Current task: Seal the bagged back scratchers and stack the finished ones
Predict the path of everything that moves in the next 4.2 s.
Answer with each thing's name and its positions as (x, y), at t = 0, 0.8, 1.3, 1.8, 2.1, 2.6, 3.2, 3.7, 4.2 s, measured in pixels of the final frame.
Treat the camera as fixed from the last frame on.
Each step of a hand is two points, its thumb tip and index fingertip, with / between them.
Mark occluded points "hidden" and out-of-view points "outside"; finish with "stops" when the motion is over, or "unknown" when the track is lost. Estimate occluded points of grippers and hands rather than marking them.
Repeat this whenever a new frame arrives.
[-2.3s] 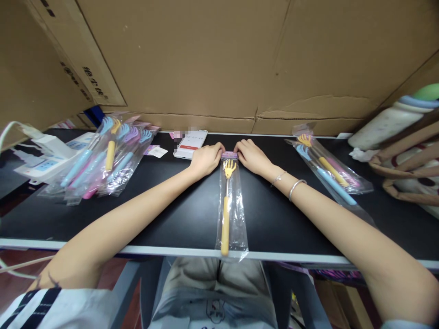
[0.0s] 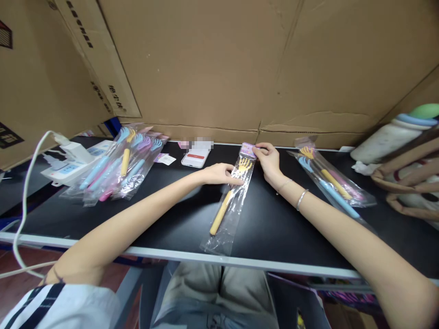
bagged yellow back scratcher: (230, 195) (200, 168) (112, 139) (122, 151) stops
left hand: (245, 184)/(240, 179) (210, 155)/(205, 154) (119, 124)/(119, 129) (133, 139)/(119, 133) (160, 125)/(157, 122) (231, 164)/(234, 162) stops
right hand: (252, 149)/(256, 147) (255, 144)/(255, 149) (250, 146)/(251, 151) (246, 150)/(247, 153) (248, 157)/(245, 155) (247, 157)/(244, 156) (272, 152)/(267, 153) (299, 154)/(312, 159) unknown

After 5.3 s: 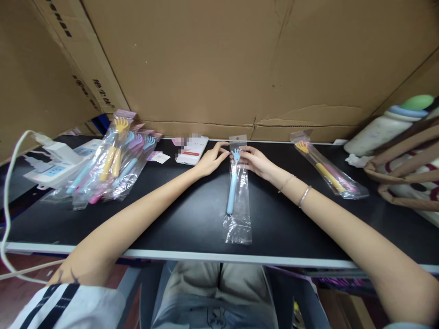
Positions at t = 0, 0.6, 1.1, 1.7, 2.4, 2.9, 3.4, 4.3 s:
bagged blue back scratcher: (235, 188) (236, 195) (234, 199) stops
left hand: (228, 152)/(230, 146) (234, 164)/(231, 158) (226, 161)/(227, 160) (227, 159)/(228, 160) (228, 159)/(230, 155) (227, 164)/(231, 155) (229, 182)/(231, 157) unknown
right hand: (237, 152)/(239, 149) (235, 162)/(241, 150) (235, 161)/(235, 158) (234, 160)/(235, 161) (233, 159)/(230, 153) (231, 167)/(230, 153) unknown

